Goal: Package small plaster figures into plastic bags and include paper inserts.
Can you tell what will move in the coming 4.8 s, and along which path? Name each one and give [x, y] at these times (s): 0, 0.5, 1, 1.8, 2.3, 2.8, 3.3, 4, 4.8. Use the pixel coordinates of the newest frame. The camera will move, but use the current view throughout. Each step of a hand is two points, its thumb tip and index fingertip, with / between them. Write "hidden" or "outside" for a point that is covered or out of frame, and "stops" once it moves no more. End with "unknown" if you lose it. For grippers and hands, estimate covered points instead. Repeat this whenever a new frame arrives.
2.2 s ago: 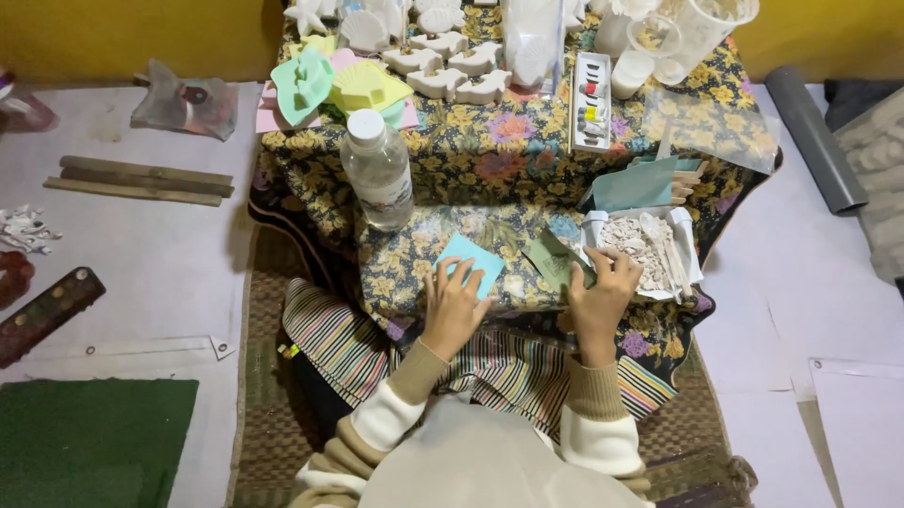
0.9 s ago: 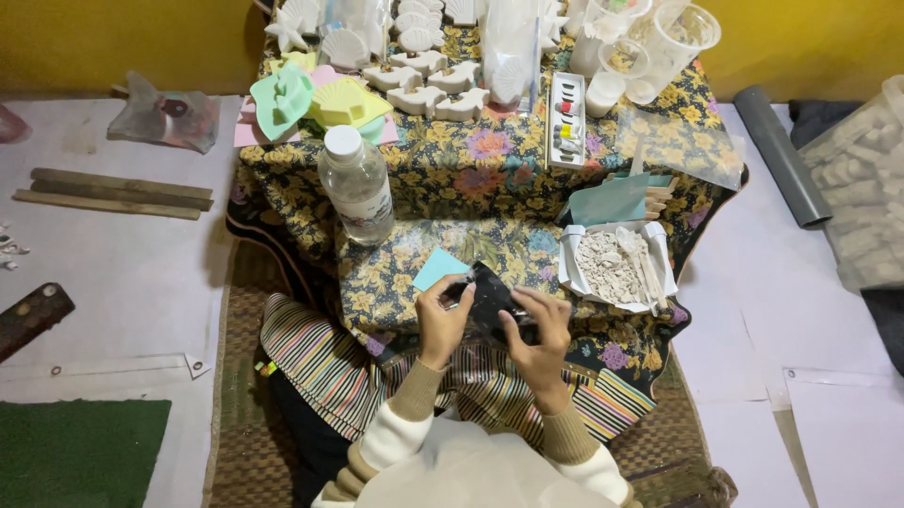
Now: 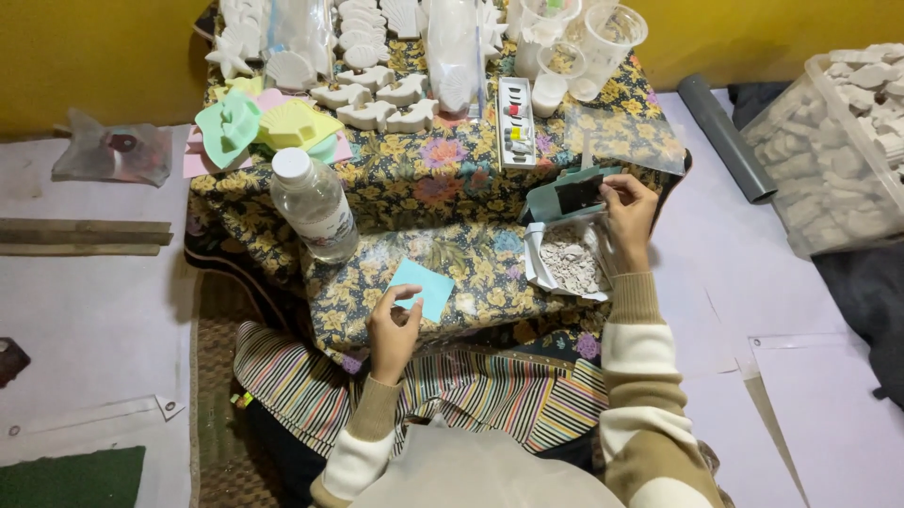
light blue paper square: [422, 289] [422, 289] [433, 294] [465, 278] [472, 269] [514, 245] [498, 249] [581, 184] [570, 183]
light blue paper sheet: [547, 199] [547, 199] [548, 200] [591, 171] [505, 261] [515, 242] [500, 246] [585, 182] [575, 182]
woven wooden stick fan: [607, 198] [607, 198] [607, 198] [607, 198] [607, 198] [606, 181] [583, 177] [656, 179] [607, 182]
left hand: [419, 301]/[418, 288] [411, 297]/[391, 280] [404, 287]/[407, 283] [438, 280]/[435, 274] [473, 263]/[472, 250] [501, 256]/[473, 243] [485, 259]/[458, 244] [557, 197]/[556, 193] [538, 201]/[541, 178]
right hand: [600, 185]/[603, 178] [593, 195]/[596, 189] [562, 186]/[565, 167] [639, 156]/[638, 149] [539, 236]/[540, 235] [619, 188]/[634, 172] [608, 174]/[615, 165] [692, 173]/[705, 172] [626, 171]/[629, 168]

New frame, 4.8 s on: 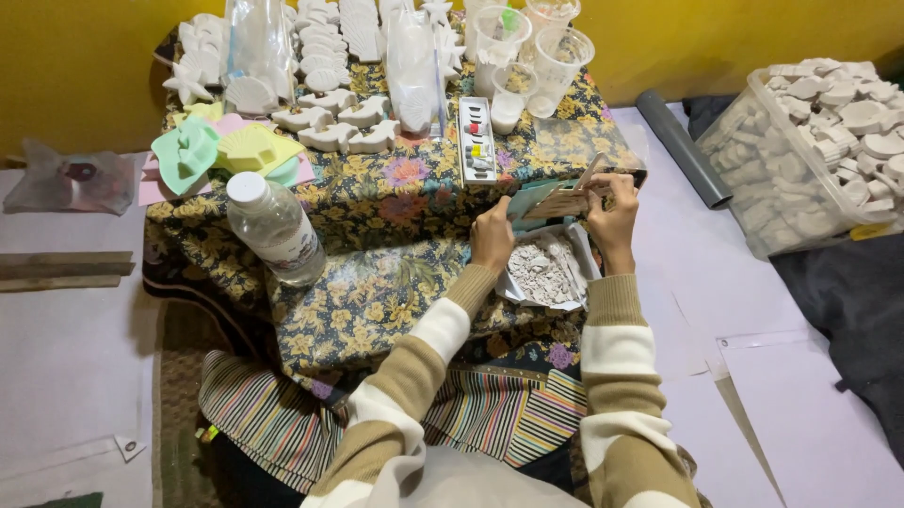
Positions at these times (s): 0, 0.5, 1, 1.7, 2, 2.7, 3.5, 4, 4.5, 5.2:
light blue paper square: [531, 202] [517, 205] [510, 204] [503, 225] stops
light blue paper sheet: [534, 202] [520, 205] [512, 202] [504, 223] stops
woven wooden stick fan: [562, 202] [556, 206] [532, 212] [543, 222] stops
clear plastic bag: [589, 144] [589, 144] [589, 144] [581, 146] [561, 167] [435, 380] [461, 388] [453, 417] [450, 395] [384, 323]
left hand: [506, 219]/[507, 197] [495, 223]/[498, 205] [495, 230]/[495, 222] [491, 292]/[482, 302] [451, 316]/[463, 316] [445, 344]/[441, 323] [477, 401]/[460, 355] [447, 395]/[457, 379] [457, 378]/[451, 374] [355, 298]/[365, 297]
right hand: [586, 188]/[588, 185] [575, 188]/[582, 180] [543, 197]/[545, 189] [588, 171]/[582, 165] [576, 186]/[569, 183] [468, 387]/[462, 405] [465, 371]/[461, 356] [455, 379]/[458, 364] [477, 373]/[465, 347] [366, 206]/[366, 197]

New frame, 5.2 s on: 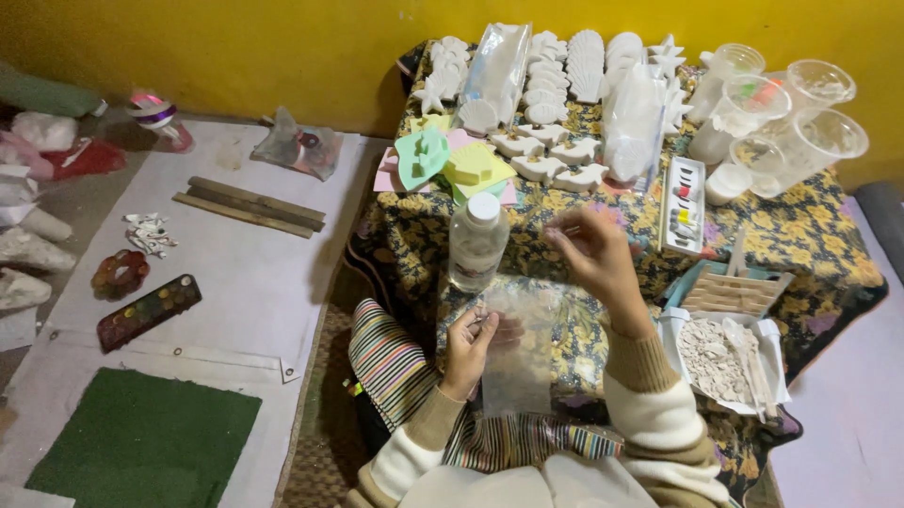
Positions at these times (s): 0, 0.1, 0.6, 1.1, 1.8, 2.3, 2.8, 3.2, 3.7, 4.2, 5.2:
clear plastic bag: [517, 350] [522, 347] [524, 351] [523, 351] [504, 364] [518, 383] [518, 407] [512, 393] [515, 384] [539, 405] [551, 387]
white plaster starfish: [429, 97] [429, 97] [432, 93] [428, 84] [546, 291] [550, 344] [558, 357] [552, 345] [558, 363] [571, 385] [568, 354]
left hand: [497, 316]/[503, 317] [496, 315]/[501, 320] [499, 326]/[503, 324] [500, 334]/[490, 323] [496, 336]/[481, 336] [528, 367]/[510, 321] [529, 365]/[520, 327] [527, 363]/[515, 326] [532, 362]/[521, 325] [556, 378]/[555, 347] [561, 330]/[558, 317]
right hand: [544, 237]/[546, 229] [518, 173]/[525, 163] [439, 94]/[409, 71] [431, 89]/[419, 73] [558, 298]/[551, 271] [559, 341]/[561, 320] [565, 346]/[568, 326] [559, 337]/[559, 312] [564, 354]/[562, 329] [575, 368]/[570, 342] [568, 331]/[559, 319]

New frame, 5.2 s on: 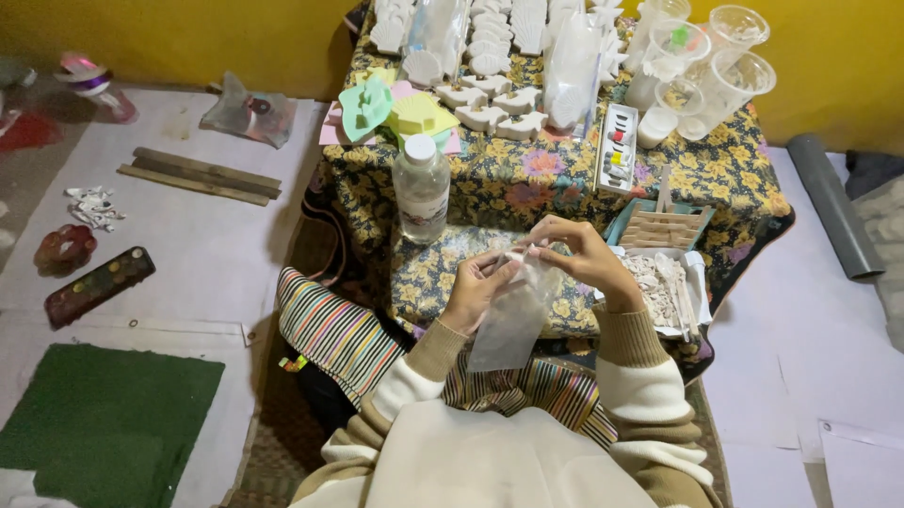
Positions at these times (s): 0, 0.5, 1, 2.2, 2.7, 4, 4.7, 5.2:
clear plastic bag: [513, 310] [511, 302] [518, 299] [508, 270] [498, 285] [502, 279] stops
white plaster starfish: [520, 260] [522, 258] [527, 253] [495, 297] hidden [500, 305] stops
white plaster seashell: [387, 37] [387, 37] [387, 37] [387, 37] [401, 47] [551, 54] stops
left hand: [521, 259]/[519, 250] [516, 250]/[514, 238] [516, 241]/[521, 238] [500, 273]/[490, 297] [474, 294]/[474, 281] [478, 293]/[481, 288] [480, 292]/[483, 280] [480, 291]/[486, 280]
right hand: [525, 254]/[517, 244] [533, 259]/[525, 235] [541, 249]/[544, 245] [476, 69]/[474, 61] [410, 61]/[407, 44] [557, 74]/[560, 48] [573, 72]/[552, 61] [572, 70]/[559, 50]

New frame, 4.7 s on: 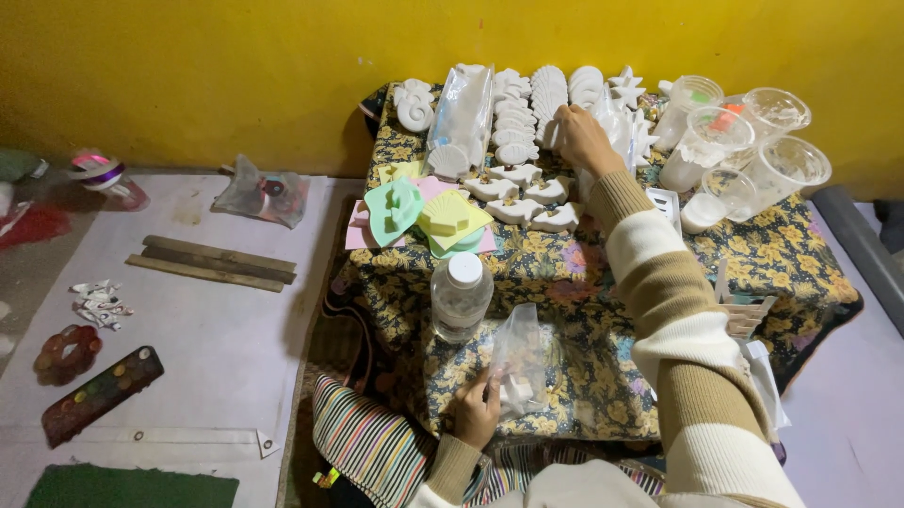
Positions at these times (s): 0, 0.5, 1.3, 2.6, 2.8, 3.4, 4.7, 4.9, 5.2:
clear plastic bag: [520, 361] [516, 357] [506, 353] [529, 388] [538, 395] [536, 403] [527, 382] [530, 371] [535, 367]
white plaster starfish: [517, 392] [514, 388] [508, 389] [524, 414] [530, 420] [532, 423] [522, 410] [514, 403] [516, 403]
thin paintbrush: hidden hidden hidden [618, 340] [641, 333] [592, 340] hidden hidden hidden
left hand: [496, 377]/[498, 362] [495, 374]/[500, 361] [488, 371]/[486, 364] [500, 383]/[518, 400] [515, 392]/[530, 381] [511, 392]/[531, 384] [511, 373]/[521, 364] [540, 428]/[516, 369] [539, 427]/[525, 378]
right hand: [574, 146]/[552, 137] [572, 144]/[558, 125] [646, 316]/[652, 310] [588, 372]/[596, 357] [583, 356]/[584, 355] [567, 371]/[572, 371] [537, 391]/[540, 392] [547, 379]/[542, 385] [558, 385]/[557, 389]

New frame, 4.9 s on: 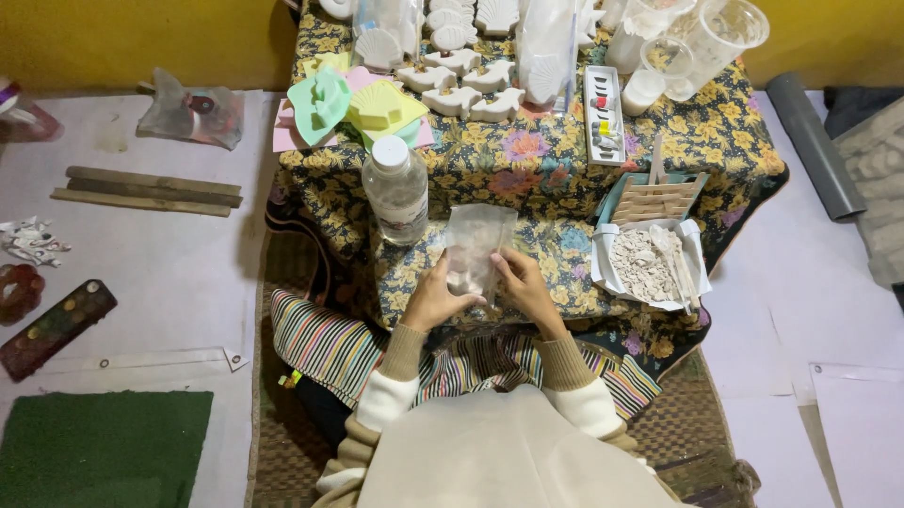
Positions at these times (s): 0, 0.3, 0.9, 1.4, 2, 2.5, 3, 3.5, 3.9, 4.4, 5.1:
clear plastic bag: [476, 253] [479, 245] [476, 245] [472, 243] [474, 264] [471, 271] [467, 275] [469, 279] [470, 276] [475, 262] [496, 227]
white plaster starfish: [462, 284] [462, 280] [458, 282] [461, 280] [462, 291] [464, 295] [460, 299] [462, 299] [463, 298] [466, 287] [483, 264]
small yellow paint packet: [603, 128] [603, 128] [603, 128] [603, 120] [504, 203] [476, 221] [471, 227] [481, 238] [489, 244] hidden hidden
left hand: [486, 302]/[462, 251] [484, 299]/[470, 257] [479, 301]/[465, 272] [488, 298]/[472, 263] [449, 249]/[459, 247] [458, 244]/[456, 244] [469, 249]/[460, 244] [462, 241]/[461, 240] [459, 241]/[453, 244] [461, 237]/[455, 240] [499, 277]/[475, 248]
right hand: [493, 258]/[490, 266] [502, 260]/[501, 265] [598, 158]/[601, 146] [612, 120]/[613, 117] [510, 202]/[503, 192] [484, 217]/[475, 219] [478, 223]/[470, 231] [491, 236]/[479, 239] [499, 239]/[489, 243] [502, 246]/[496, 218] [505, 249]/[504, 253]

